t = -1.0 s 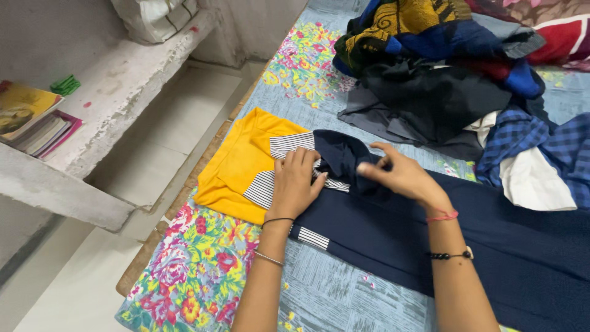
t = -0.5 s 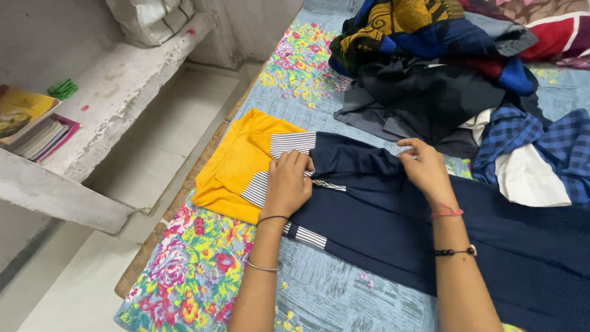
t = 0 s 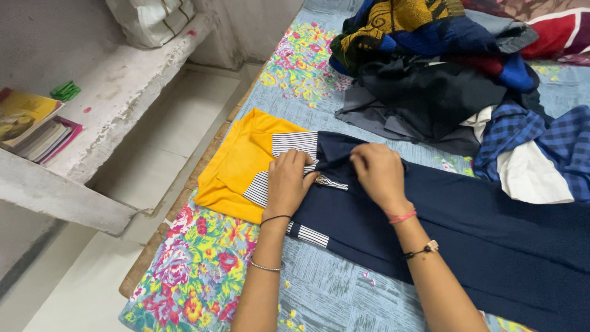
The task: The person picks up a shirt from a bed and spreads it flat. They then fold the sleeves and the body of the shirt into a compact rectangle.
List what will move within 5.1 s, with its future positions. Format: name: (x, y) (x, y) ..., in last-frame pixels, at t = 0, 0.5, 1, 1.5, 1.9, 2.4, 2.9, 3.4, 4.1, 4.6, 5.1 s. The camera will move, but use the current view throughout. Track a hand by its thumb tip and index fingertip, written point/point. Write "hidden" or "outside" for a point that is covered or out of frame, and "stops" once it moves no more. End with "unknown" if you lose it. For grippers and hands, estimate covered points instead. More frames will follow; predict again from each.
navy and yellow shirt with striped band: (387, 214) (388, 212) (389, 209) (387, 209) (393, 212) (393, 212) (393, 212) (387, 214) (383, 206) (379, 204) (378, 206)
left hand: (318, 174)/(308, 163) (312, 176)/(311, 163) (308, 173)/(312, 159) (304, 175)/(311, 163) (312, 173)/(312, 157) (311, 178)/(317, 170) (314, 182)/(308, 175) (279, 157)/(276, 165) (261, 134)/(253, 142) (250, 129)/(248, 123) (251, 128)/(248, 128)
right hand: (353, 158)/(354, 152) (472, 140)/(505, 119) (471, 193)/(472, 188) (458, 203)/(444, 167) (437, 206)/(426, 176) (420, 204)/(415, 192) (422, 199)/(428, 194) (357, 201)/(358, 195) (293, 186)/(304, 185) (300, 183)/(307, 181) (302, 196)/(300, 189)

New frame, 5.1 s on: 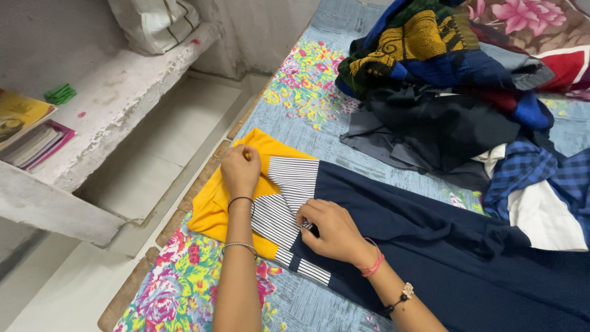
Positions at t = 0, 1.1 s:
left hand: (253, 149)/(250, 148) (331, 199)/(322, 171)
right hand: (304, 230)/(303, 223) (372, 180)/(372, 178)

